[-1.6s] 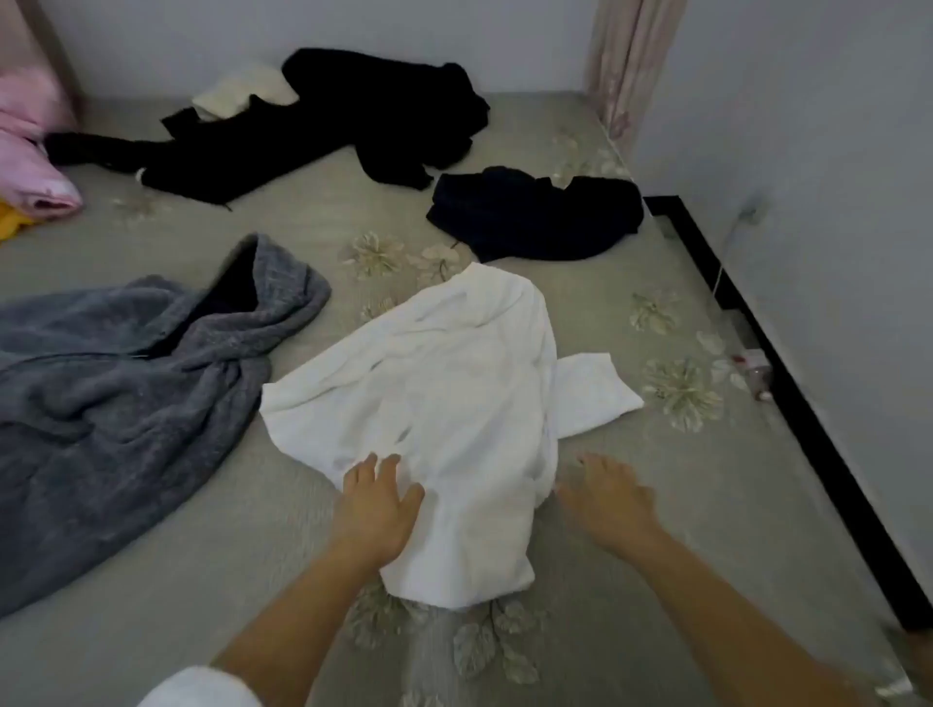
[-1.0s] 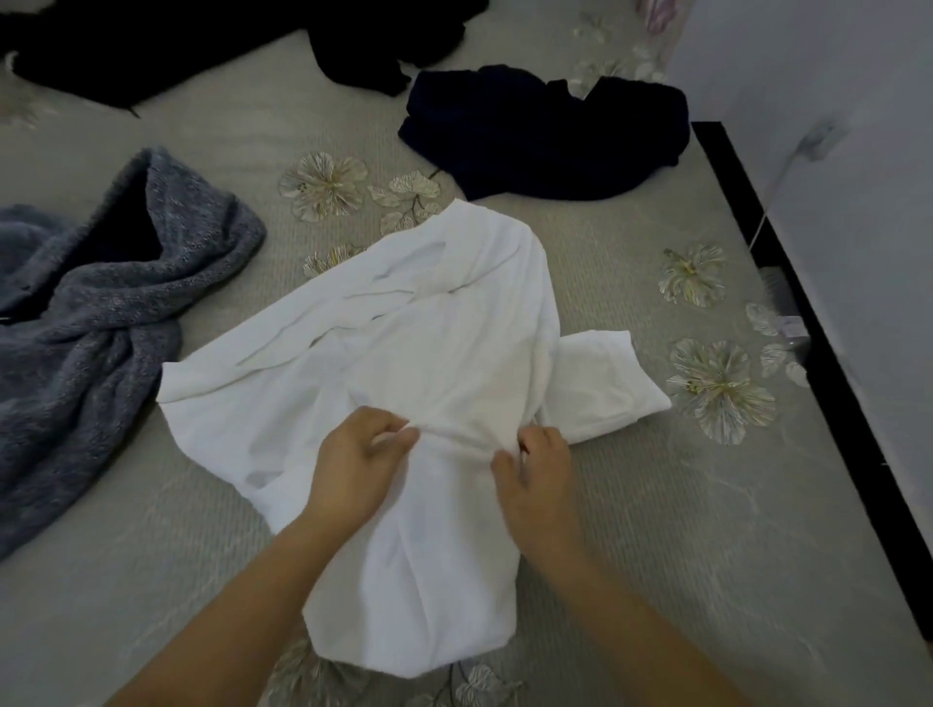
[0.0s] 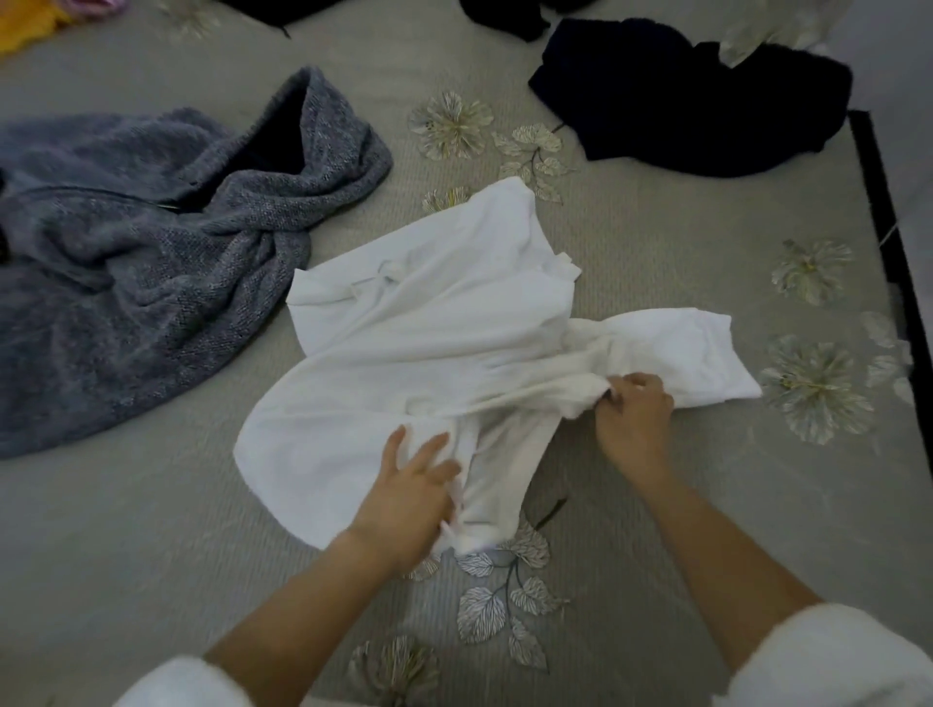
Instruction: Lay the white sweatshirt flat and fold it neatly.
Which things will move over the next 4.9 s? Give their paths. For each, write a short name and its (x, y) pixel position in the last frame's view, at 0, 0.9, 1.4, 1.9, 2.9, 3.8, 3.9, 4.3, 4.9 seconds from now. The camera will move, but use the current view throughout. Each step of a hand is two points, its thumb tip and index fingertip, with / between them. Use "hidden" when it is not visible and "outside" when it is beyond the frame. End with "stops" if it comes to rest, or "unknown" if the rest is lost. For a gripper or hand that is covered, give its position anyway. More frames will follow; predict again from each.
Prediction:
white sweatshirt: (445, 372) hidden outside (585, 566) hidden hidden hidden hidden (506, 379)

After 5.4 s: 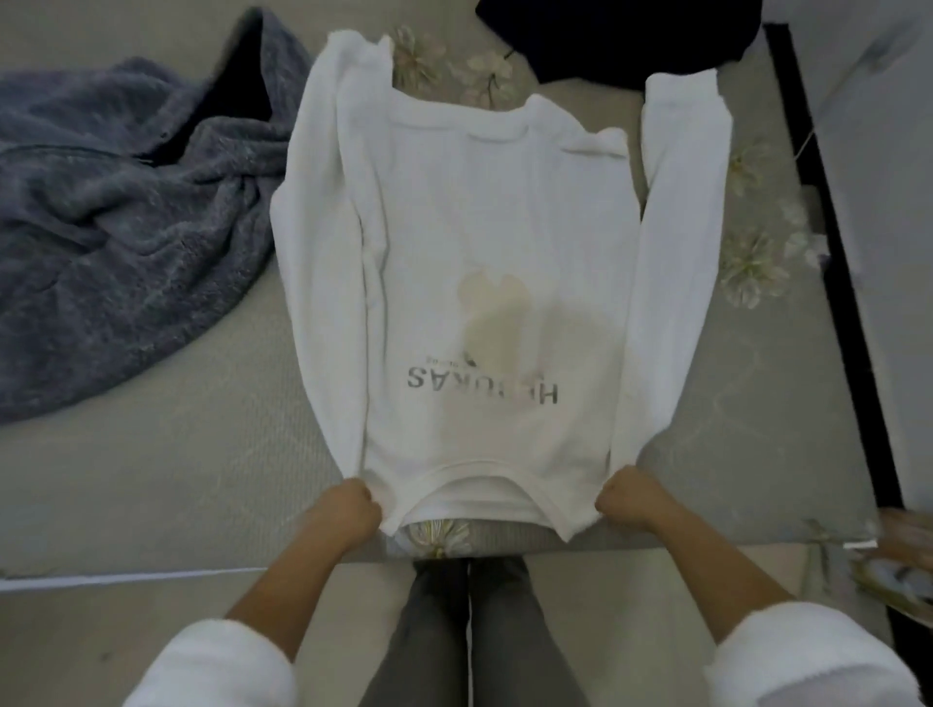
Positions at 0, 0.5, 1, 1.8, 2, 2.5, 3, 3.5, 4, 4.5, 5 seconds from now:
white sweatshirt: (496, 299) (499, 293) (495, 285) (536, 274) (513, 272) (515, 260) (522, 251) (517, 250) (545, 244) (589, 263) (603, 283)
left hand: (372, 503)/(366, 514) (475, 468)/(477, 448) (569, 344)/(562, 300) (615, 335)/(587, 287) (594, 289)/(572, 262) (526, 158)/(517, 108) (503, 146)/(506, 123) (569, 203)/(570, 175) (662, 292)/(660, 264) (736, 392)/(733, 348) (751, 454)/(755, 447)
right hand: (606, 496)/(609, 502) (633, 467)/(642, 473) (673, 304)/(711, 301) (749, 306)/(765, 278) (668, 257)/(671, 237) (627, 161)/(626, 157) (670, 89)/(684, 91) (637, 151)/(644, 156) (764, 226)/(785, 213) (835, 293)/(840, 312) outside

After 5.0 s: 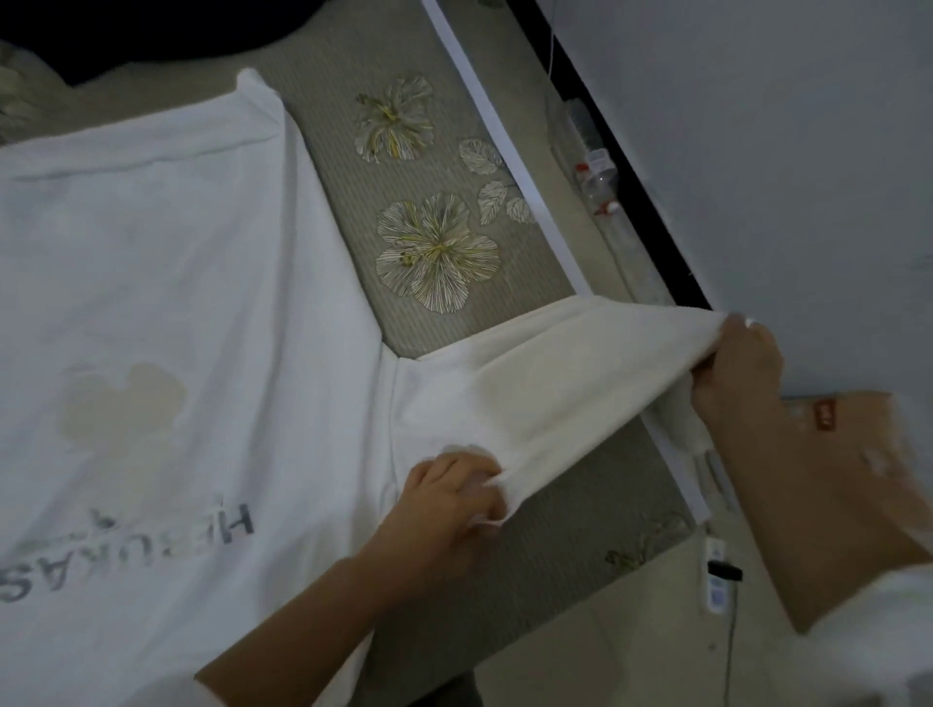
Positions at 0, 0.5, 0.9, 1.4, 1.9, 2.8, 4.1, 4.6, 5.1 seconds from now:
white sweatshirt: (168, 386) (199, 388) (168, 404) (78, 413) (72, 423) (87, 405) (112, 440) (218, 433) (221, 436)
left hand: (493, 529)/(500, 511) (512, 523)/(511, 509) (520, 528)/(519, 495) (263, 522)/(262, 506) (62, 405)/(94, 385) outside/(41, 315) (380, 612)/(401, 556) (496, 618)/(499, 554) outside
right hand: (725, 319)/(717, 325) (633, 380)/(642, 400) (666, 321)/(654, 324) (164, 439)/(159, 413) (281, 561)/(371, 464) (331, 530)/(369, 532) (383, 399)/(390, 395) (457, 415)/(486, 368) (176, 530)/(177, 461)

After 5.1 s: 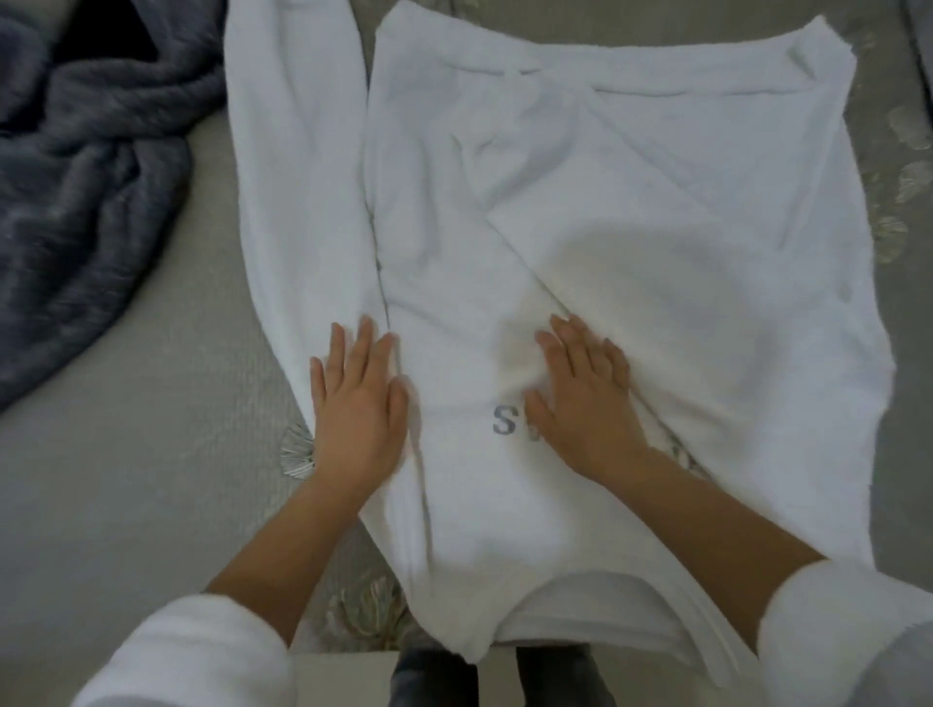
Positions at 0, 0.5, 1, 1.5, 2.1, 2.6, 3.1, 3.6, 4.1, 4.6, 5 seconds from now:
white sweatshirt: (598, 321) (536, 310) (479, 308) (458, 308) (515, 291) (574, 304) (588, 318) (601, 324) (582, 317) stops
left hand: (395, 373)/(384, 332) (267, 267)/(261, 261) (148, 341)/(131, 328) (140, 238)/(150, 245) (326, 285)/(262, 218) (389, 438)/(408, 359) (426, 504)/(481, 452) (478, 453)/(494, 418) (388, 383)/(326, 344) (435, 560)/(446, 491) (448, 658)/(472, 572)
right hand: (529, 388)/(540, 330) (378, 361)/(384, 298) (339, 383)/(338, 324) (345, 300)/(358, 306) (470, 49)/(464, 3) (627, 228)/(641, 222) (703, 216)/(698, 208) (780, 251)/(842, 233) (580, 355)/(580, 293) (638, 510)/(642, 442) outside/(692, 609)

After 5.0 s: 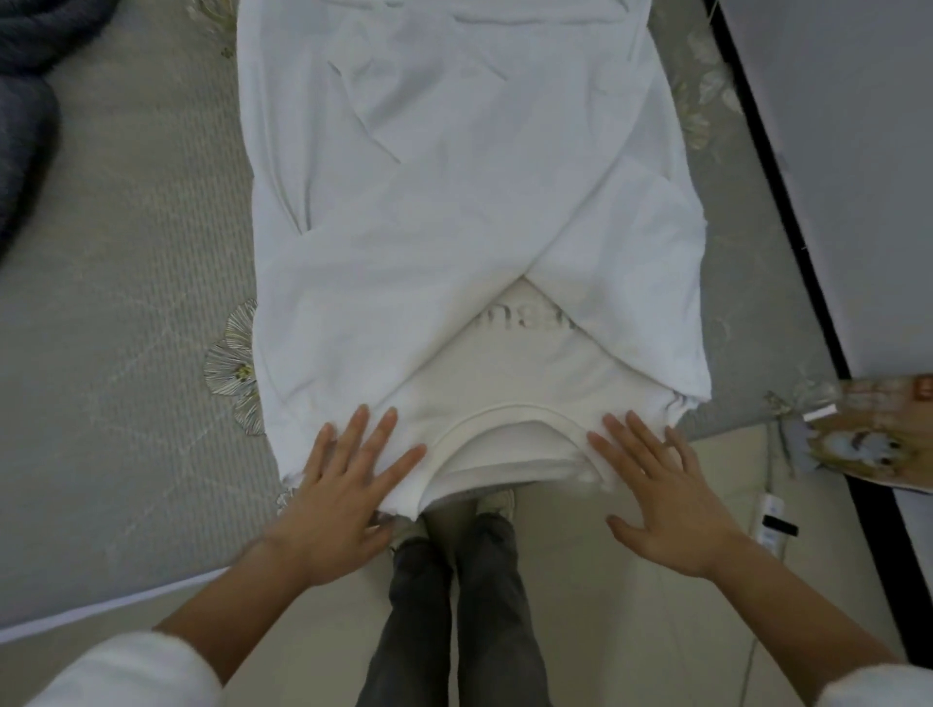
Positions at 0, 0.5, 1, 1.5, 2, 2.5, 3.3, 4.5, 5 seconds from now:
white sweatshirt: (474, 219) (475, 230) (474, 306) (478, 235) (475, 165) (475, 165) (475, 165) (465, 202) (446, 73)
left hand: (401, 515)/(412, 445) (419, 452)/(426, 444) (412, 424)/(410, 436) (381, 85)/(376, 155) (419, 169)/(392, 133) (364, 144)/(341, 124) (413, 156)/(401, 118) (511, 292)/(495, 240) (455, 215)/(472, 216)
right hand: (604, 517)/(595, 433) (646, 410)/(639, 422) (655, 385)/(655, 409) (620, 131)/(631, 158) (635, 130)/(657, 100) (599, 130)/(612, 130) (558, 152)/(565, 120) (668, 274)/(706, 269) (585, 164)/(574, 136)

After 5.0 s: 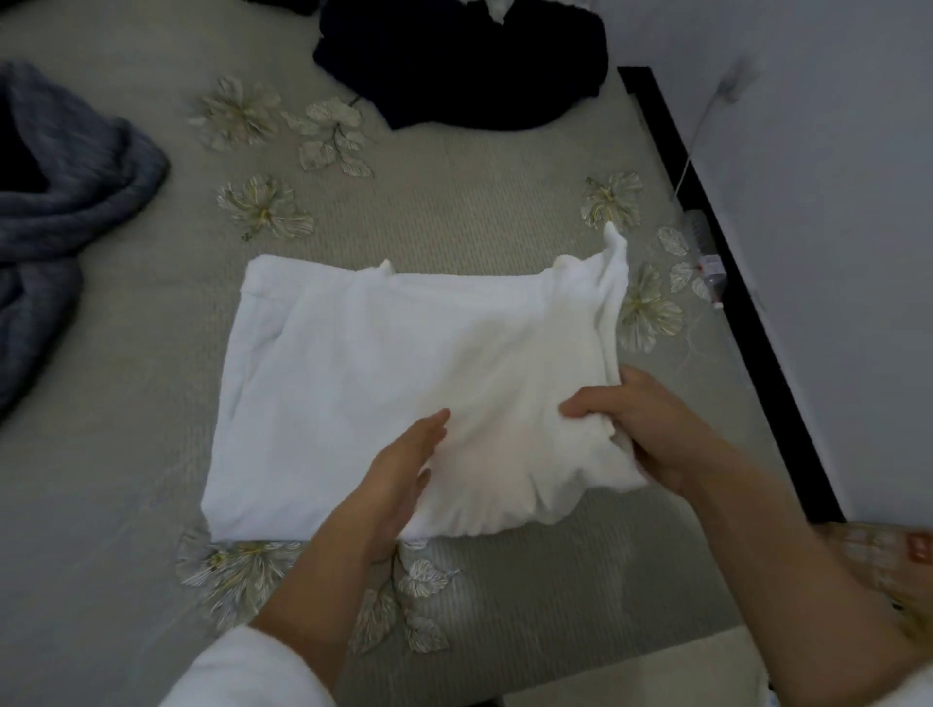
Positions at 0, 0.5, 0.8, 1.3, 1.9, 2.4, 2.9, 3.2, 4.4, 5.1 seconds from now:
white sweatshirt: (423, 394) (294, 401) (292, 401) (257, 396) (287, 399) (222, 411) (257, 449) (321, 570) outside outside
left hand: (439, 417)/(456, 409) (221, 442)/(282, 432) (189, 448)/(254, 450) (250, 337)/(254, 312) (222, 429)/(223, 415) (213, 471)/(147, 450) (190, 534)/(191, 532) (224, 625)/(209, 610) outside outside
right hand: (557, 408)/(549, 372) (249, 429)/(236, 400) (257, 427)/(264, 446) (398, 324)/(384, 318) (340, 311)/(350, 262) (321, 345)/(377, 295) (360, 384)/(407, 366) (428, 521)/(469, 485) outside outside

